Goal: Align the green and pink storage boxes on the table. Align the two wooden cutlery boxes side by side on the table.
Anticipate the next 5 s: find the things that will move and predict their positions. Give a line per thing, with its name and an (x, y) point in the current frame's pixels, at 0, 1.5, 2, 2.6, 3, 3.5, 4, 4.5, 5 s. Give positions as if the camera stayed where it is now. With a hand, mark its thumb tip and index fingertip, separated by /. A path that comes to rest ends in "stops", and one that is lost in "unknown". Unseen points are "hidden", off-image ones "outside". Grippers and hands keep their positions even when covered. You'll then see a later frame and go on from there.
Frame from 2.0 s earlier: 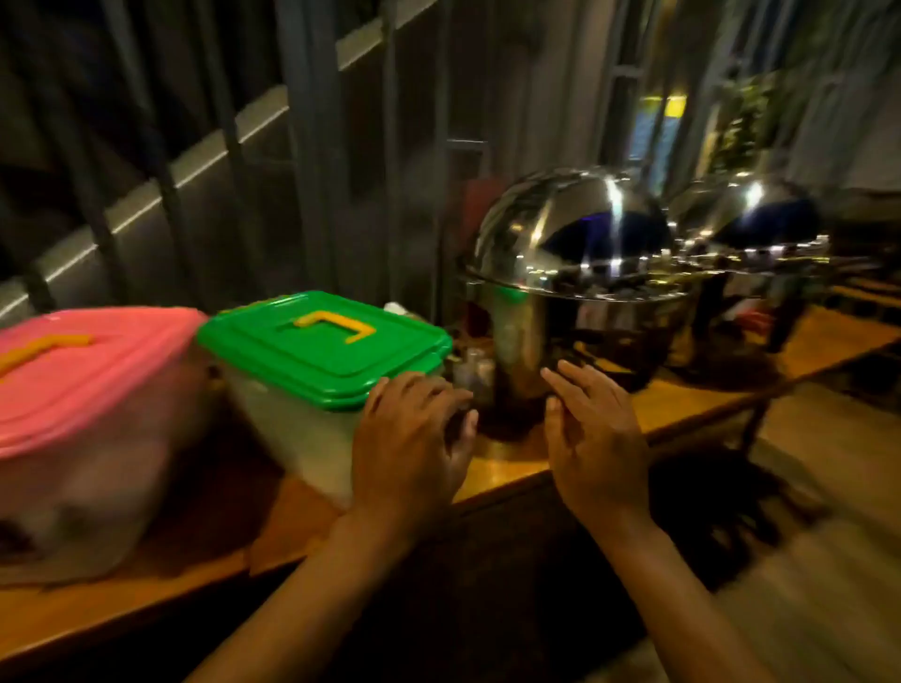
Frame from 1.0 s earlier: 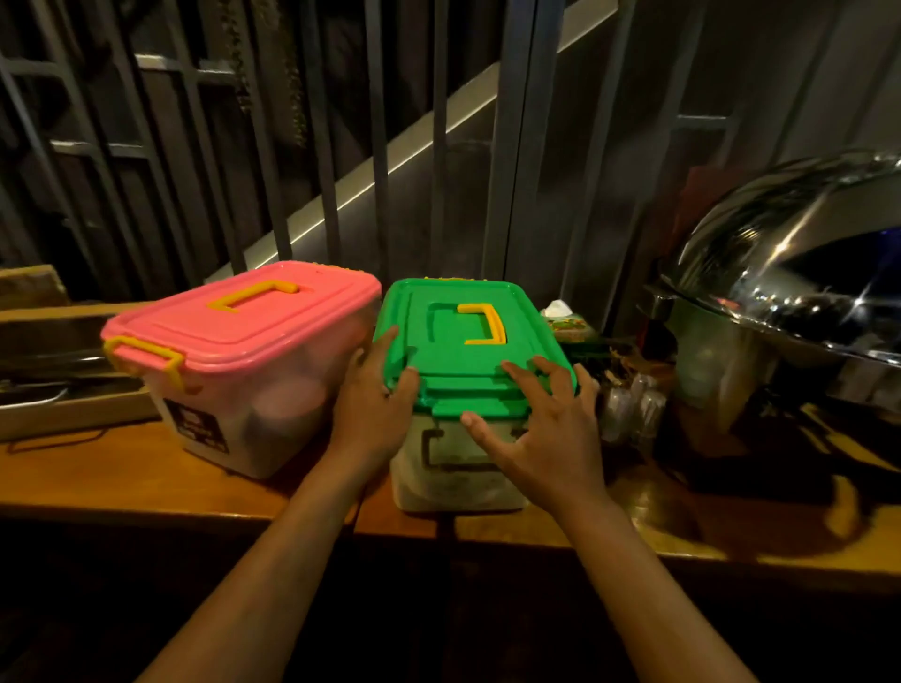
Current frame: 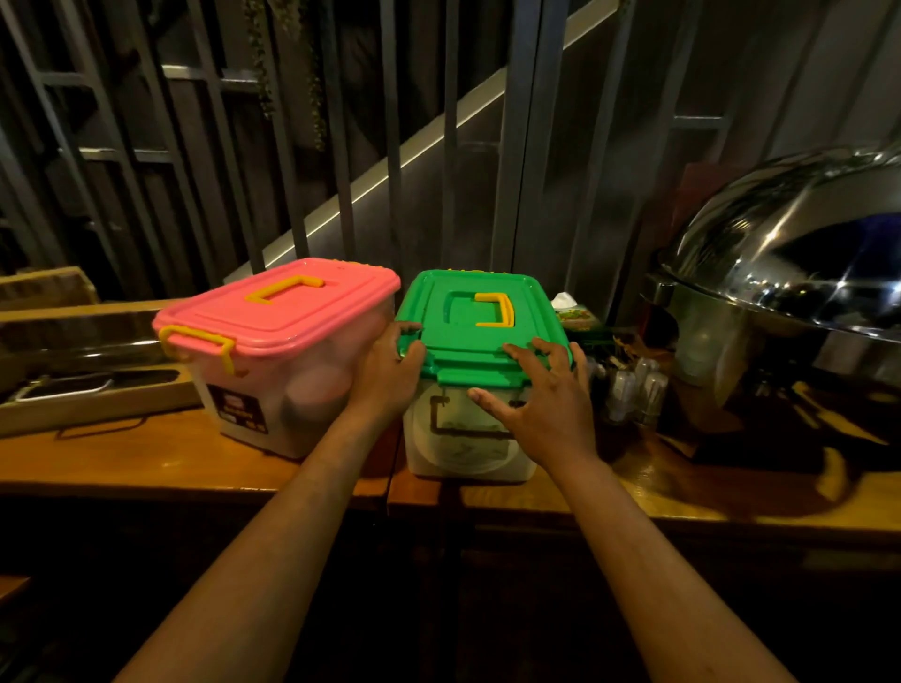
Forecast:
green-lidded storage box: (476, 363) (533, 361) stops
pink-lidded storage box: (279, 352) (312, 351) (336, 353) (337, 351) (370, 353) stops
wooden cutlery box with black chopsticks: (92, 369) (92, 369) (92, 369) (92, 369) (92, 369) (117, 361) (87, 374) (91, 367) (99, 364)
left hand: (419, 342)/(422, 332) (222, 322)/(209, 304) (245, 326)/(225, 310) (190, 369)/(196, 343) (10, 388)/(11, 358) outside outside outside outside
right hand: (477, 388)/(510, 346) (252, 365)/(288, 335) (286, 366)/(323, 336) (258, 365)/(290, 327) (57, 369)/(73, 330) outside (19, 356)/(51, 344) outside/(37, 341) (27, 375)/(101, 332)

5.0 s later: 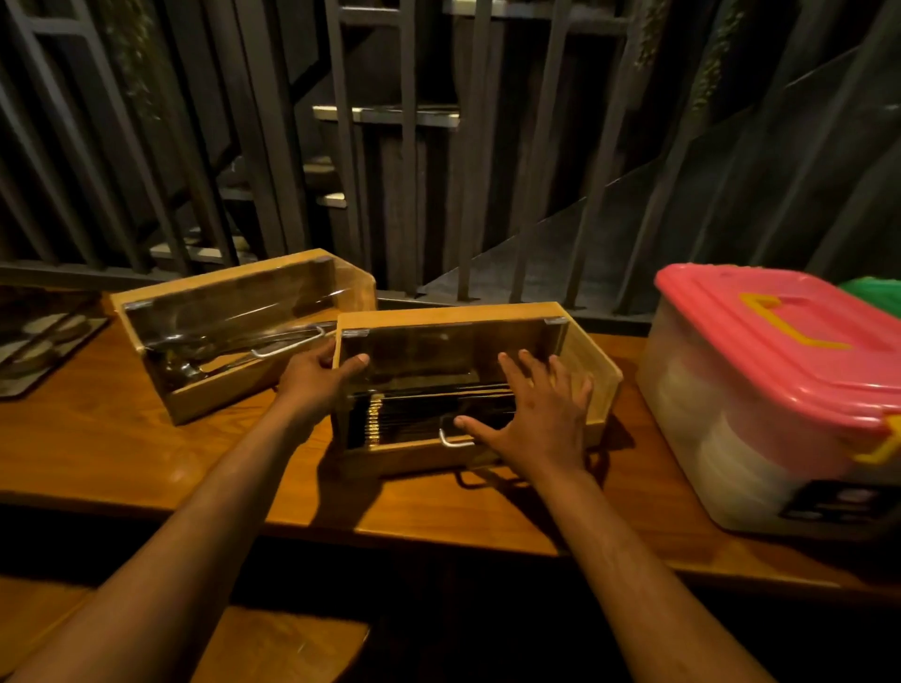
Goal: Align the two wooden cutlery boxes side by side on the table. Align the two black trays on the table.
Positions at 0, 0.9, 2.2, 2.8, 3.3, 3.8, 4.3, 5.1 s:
wooden cutlery box with black chopsticks: (472, 387) (545, 383) (441, 366) stops
wooden cutlery box with metal ladles: (239, 334) (239, 334) (247, 323) (241, 339) (250, 358) (301, 361) (332, 362) (373, 364)
left hand: (363, 355)/(361, 332) (443, 333)/(442, 319) (253, 343)/(239, 294) (204, 361)/(209, 309) (138, 366)/(167, 331) (182, 318)/(178, 299) (209, 318)/(204, 298) (28, 351)/(32, 323)
right hand: (461, 413)/(505, 353) (534, 406)/(578, 362) (287, 352)/(303, 320) (286, 360)/(309, 300) (259, 373)/(305, 303) (255, 380)/(328, 326) (284, 379)/(356, 326) (87, 354)/(125, 300)

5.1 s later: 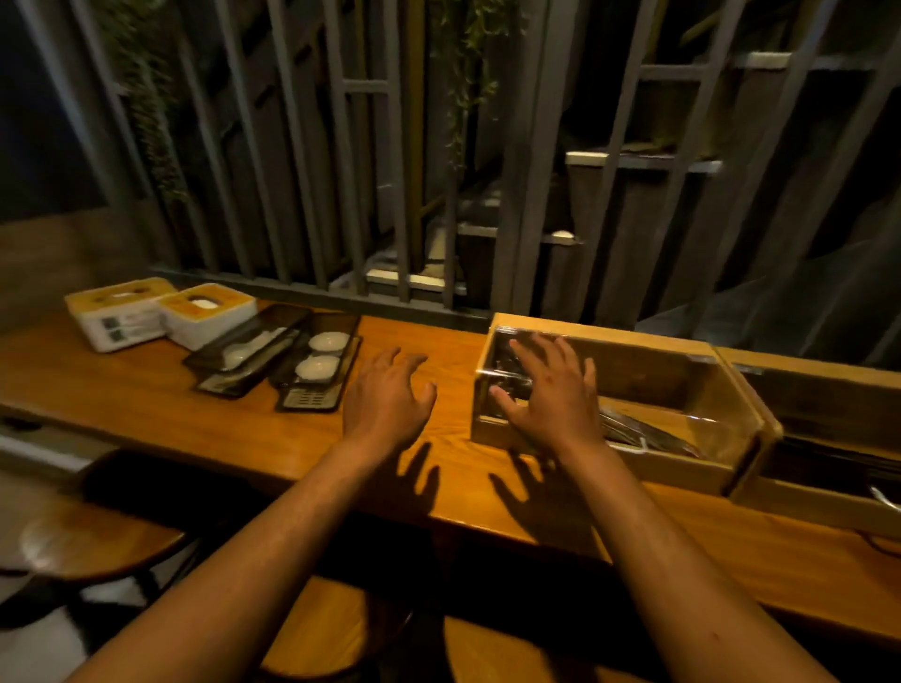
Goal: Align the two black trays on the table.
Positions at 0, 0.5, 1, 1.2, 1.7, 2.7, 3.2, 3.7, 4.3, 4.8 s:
black tray with small white dishes: (320, 362) (320, 354) (352, 365) (367, 373) (383, 384) (433, 375) (432, 368) (453, 377) stops
black tray with white spoons: (246, 351) (246, 351) (246, 351) (246, 351) (246, 351) (246, 351) (246, 351) (251, 347) (284, 366) (289, 352)
left hand: (428, 380)/(416, 353) (332, 382)/(306, 363) (334, 391)/(326, 363) (336, 401)/(333, 365) (347, 374)/(357, 388) (375, 378)/(379, 345) (309, 367)/(316, 334) (196, 347)/(218, 341) (237, 350)/(261, 318) (242, 347)/(254, 321)
right hand: (487, 388)/(506, 339) (367, 409)/(374, 368) (363, 408)/(380, 379) (369, 407)/(386, 378) (376, 393)/(373, 379) (434, 385)/(444, 356) (385, 382)/(395, 339) (205, 374)/(216, 347) (238, 381)/(275, 361) (278, 361)/(285, 335)

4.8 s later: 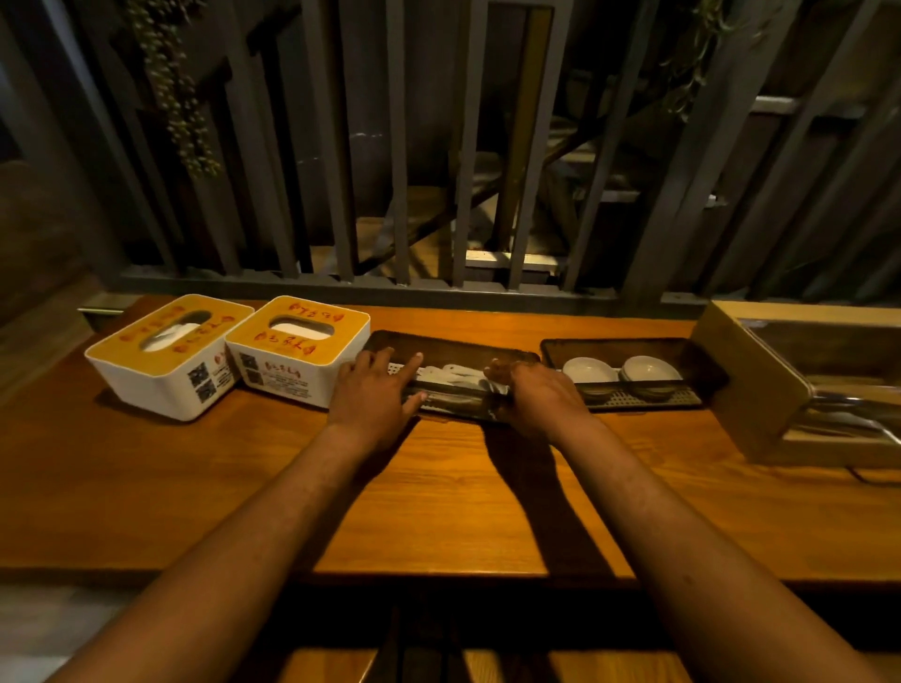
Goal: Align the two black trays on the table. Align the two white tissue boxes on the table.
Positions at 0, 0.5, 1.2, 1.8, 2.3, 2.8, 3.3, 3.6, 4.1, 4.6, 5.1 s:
black tray with white spoons: (450, 379) (456, 373) (475, 375) stops
white tissue box with orange top: (298, 349) (298, 349) (305, 351) (309, 352) (309, 352) (308, 352) (315, 352) (317, 350) (311, 348) (339, 305) (349, 281)
white tissue box with orange top: (170, 356) (170, 356) (171, 354) (157, 350) (152, 348) (178, 349) (188, 346) (188, 348) (194, 336) (234, 291) (255, 277)
left hand: (425, 390)/(420, 348) (441, 380)/(428, 343) (240, 356)/(221, 311) (128, 399)/(117, 335) (197, 348)/(182, 313) (216, 350)/(213, 331) (223, 354)/(220, 329) (184, 378)/(179, 329) (184, 346)/(182, 316) (234, 297)/(230, 273) (258, 284)/(252, 261)
right hand: (498, 404)/(484, 364) (510, 399)/(500, 349) (310, 370)/(324, 321) (316, 376)/(297, 337) (323, 370)/(302, 333) (324, 372)/(307, 331) (327, 376)/(314, 329) (321, 394)/(313, 331) (221, 371)/(237, 327) (302, 331)/(302, 276) (322, 300)/(321, 257)

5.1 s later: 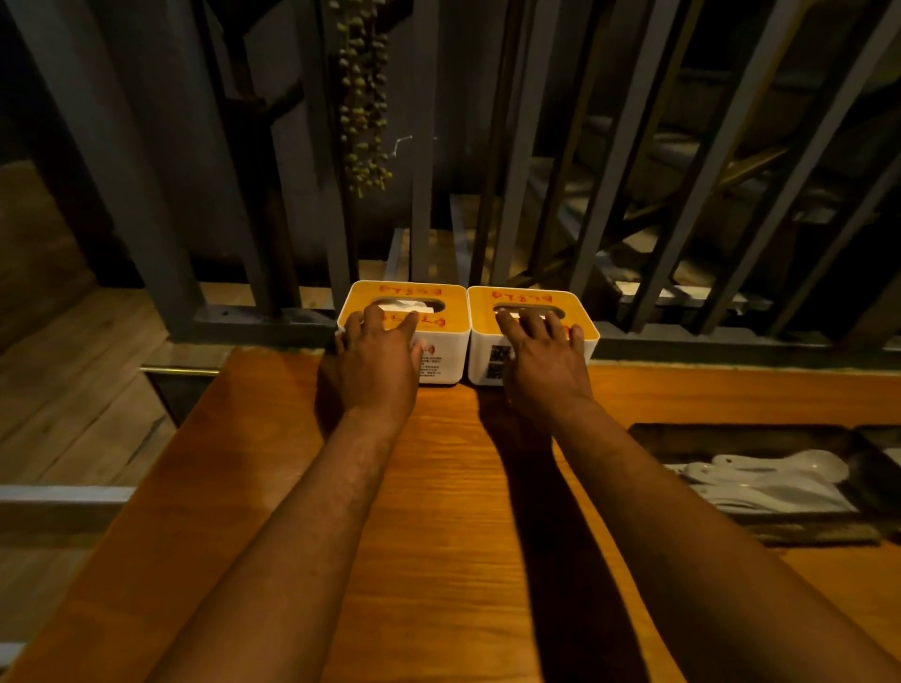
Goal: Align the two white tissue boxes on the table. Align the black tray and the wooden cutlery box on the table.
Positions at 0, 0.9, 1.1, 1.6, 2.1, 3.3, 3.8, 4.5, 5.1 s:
black tray with small white dishes: (883, 472) (883, 472) (883, 472) (883, 472) (883, 472) outside outside (824, 370) (816, 358)
black tray with white spoons: (753, 483) (742, 479) (748, 482) (714, 421) (672, 365) (655, 351) stops
left hand: (419, 344)/(406, 310) (695, 545)/(691, 477) (795, 585)/(785, 510) (727, 504)/(711, 423) (661, 421)/(662, 351) (900, 506)/(895, 427) outside (853, 435)/(848, 364) (841, 420)/(832, 350)
right hand: (506, 365)/(505, 304) (768, 518)/(753, 463) (864, 562)/(832, 500) (812, 494)/(785, 425) (732, 408)/(717, 356) outside outside outside outside/(882, 347)

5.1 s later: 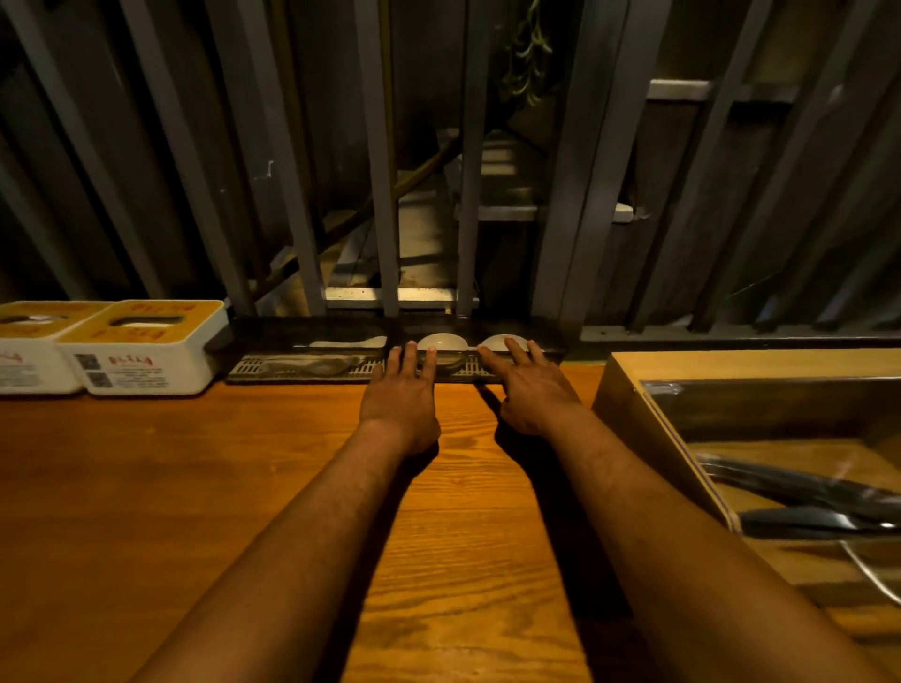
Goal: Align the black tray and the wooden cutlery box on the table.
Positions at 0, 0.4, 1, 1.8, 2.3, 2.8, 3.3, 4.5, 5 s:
wooden cutlery box with metal ladles: (767, 472) (767, 472) (830, 471) (742, 391) (713, 361) (715, 355) (724, 359) stops
left hand: (433, 412)/(431, 342) (494, 431)/(494, 380) outside/(872, 481) (750, 414)/(730, 357) (701, 372)/(686, 323) (704, 377)/(687, 319) outside outside outside
right hand: (498, 400)/(484, 338) (535, 412)/(511, 351) outside (843, 419)/(827, 359) (785, 376)/(772, 325) (788, 385)/(774, 322) outside outside outside

